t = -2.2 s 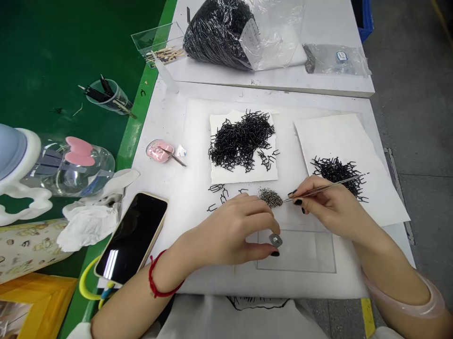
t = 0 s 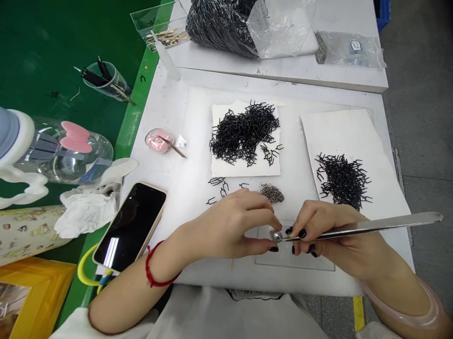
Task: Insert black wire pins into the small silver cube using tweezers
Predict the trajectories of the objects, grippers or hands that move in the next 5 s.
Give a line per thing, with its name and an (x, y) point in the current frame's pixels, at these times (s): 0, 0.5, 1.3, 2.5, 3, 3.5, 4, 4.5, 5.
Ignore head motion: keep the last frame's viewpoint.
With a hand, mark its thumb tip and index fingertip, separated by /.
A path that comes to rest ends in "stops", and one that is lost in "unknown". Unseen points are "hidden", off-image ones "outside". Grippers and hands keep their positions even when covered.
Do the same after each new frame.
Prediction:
small silver cube: (276, 236) (276, 236) (276, 236) (274, 237) (274, 237) (274, 237) (274, 237) (278, 230) (283, 217)
long silver tweezers: (361, 228) (361, 227) (366, 231) (397, 180) (330, 177) (334, 179) stops
black wire pin: hidden hidden hidden hidden hidden hidden (317, 238) (309, 203) (308, 213)
left hand: (275, 245)/(278, 233) (276, 245)/(278, 233) (275, 246)/(278, 233) (268, 219)/(270, 206) (245, 189)/(239, 185) (270, 211)/(265, 206) (299, 277)/(292, 229) (276, 239)/(277, 230) (281, 229)/(277, 219)
right hand: (304, 242)/(306, 248) (305, 241)/(307, 248) (305, 242)/(308, 249) (332, 189)/(331, 185) (313, 174)/(303, 182) (361, 233)/(407, 230) (329, 227)/(326, 251) (318, 203)/(308, 209) (315, 217)/(307, 212)

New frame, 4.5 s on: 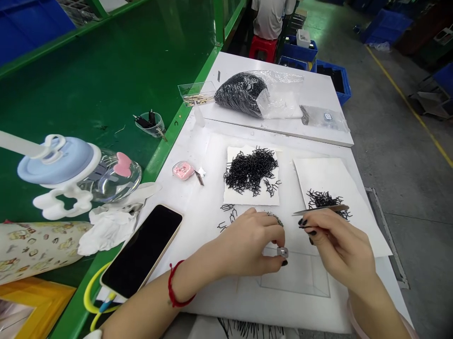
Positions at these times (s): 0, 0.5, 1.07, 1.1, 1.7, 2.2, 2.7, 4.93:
small silver cube: (282, 252) (287, 238) (287, 233) (287, 233) (286, 234) (284, 234) (284, 234) (292, 269)
black wire pin: (306, 227) (306, 235) (301, 233) (301, 233) (299, 233) (296, 233) (294, 234) (313, 241)
left hand: (281, 261)/(282, 252) (285, 248)/(282, 239) (285, 242)/(289, 232) (285, 243)/(289, 233) (284, 241)/(293, 232) (284, 238)/(291, 231) (282, 239)/(289, 233) (293, 270)/(301, 268)
right hand: (312, 228)/(305, 231) (311, 239)/(304, 232) (306, 239)/(298, 230) (306, 240)/(298, 229) (306, 238)/(296, 231) (304, 239)/(293, 231) (304, 238)/(293, 234) (317, 232)/(317, 247)

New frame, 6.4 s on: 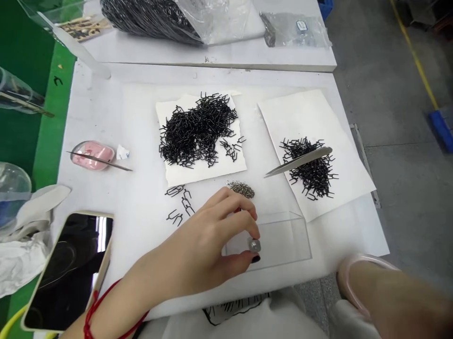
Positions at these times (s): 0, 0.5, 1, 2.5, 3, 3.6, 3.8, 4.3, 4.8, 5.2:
small silver cube: (254, 245) (248, 231) (223, 193) (212, 175) (215, 178) (221, 183) (229, 187) (238, 196) stops
long silver tweezers: (299, 161) (299, 161) (299, 161) (289, 162) (281, 163) (284, 163) (293, 162) (285, 176) (283, 175) (281, 176)
left hand: (246, 247)/(257, 243) (242, 238)/(252, 232) (230, 204)/(223, 189) (222, 187)/(222, 167) (223, 191)/(224, 174) (227, 194)/(228, 177) (231, 197)/(233, 183) (239, 205)/(246, 194) stops

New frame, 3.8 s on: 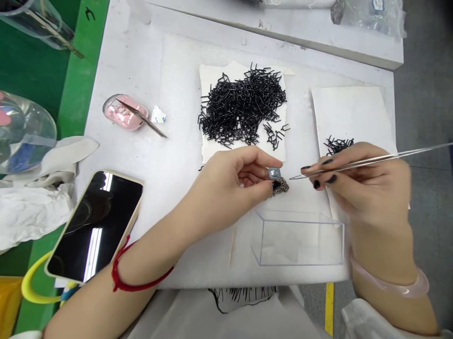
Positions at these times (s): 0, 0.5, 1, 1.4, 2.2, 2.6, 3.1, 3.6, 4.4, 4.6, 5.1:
small silver cube: (274, 174) (285, 186) (285, 187) (285, 187) (284, 188) (282, 185) (273, 178) (278, 183) stops
long silver tweezers: (371, 161) (364, 175) (361, 173) (359, 175) (358, 176) (357, 176) (357, 170) (352, 186) stops
left hand: (275, 185)/(279, 172) (284, 196)/(296, 185) (282, 197)/(295, 187) (283, 198)/(296, 188) (283, 196)/(294, 185) (278, 196)/(289, 184) (271, 189)/(282, 179) (275, 194)/(287, 185) stops
right hand: (316, 176)/(328, 172) (326, 186)/(339, 178) (318, 184)/(334, 173) (325, 189)/(335, 174) (326, 192)/(339, 176) (325, 191)/(340, 177) (300, 185)/(301, 175) (316, 193)/(331, 173) (314, 194)/(328, 177) (313, 194)/(329, 178) (311, 198)/(328, 178)

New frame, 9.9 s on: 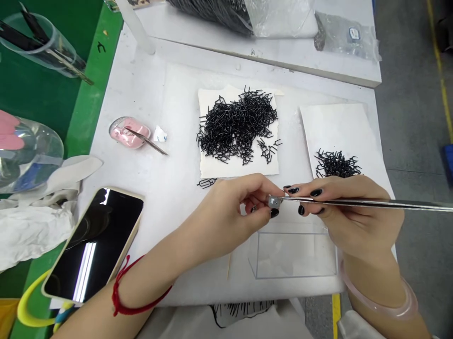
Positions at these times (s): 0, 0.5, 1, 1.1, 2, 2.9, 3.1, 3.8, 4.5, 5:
small silver cube: (274, 202) (273, 202) (271, 201) (272, 201) (267, 198) (272, 203) (272, 203) (272, 204) (266, 191) (264, 190)
long silver tweezers: (367, 202) (387, 203) (386, 201) (381, 200) (377, 197) (386, 195) (389, 195) (388, 193) (331, 174) (329, 173)
left hand: (269, 211)/(284, 204) (268, 212)/(281, 206) (273, 209)/(279, 200) (272, 210)/(277, 199) (273, 206)/(276, 193) (268, 211)/(281, 199) (266, 212)/(281, 201) (267, 212)/(281, 201) (266, 204)/(276, 187) (270, 201)/(274, 187)
right hand: (307, 206)/(320, 200) (309, 212)/(325, 203) (314, 214)/(325, 208) (312, 214)/(325, 209) (309, 206)/(318, 205) (309, 207)/(322, 203) (310, 208)/(323, 202) (307, 210)/(324, 201) (299, 183)/(289, 188) (296, 182)/(287, 187)

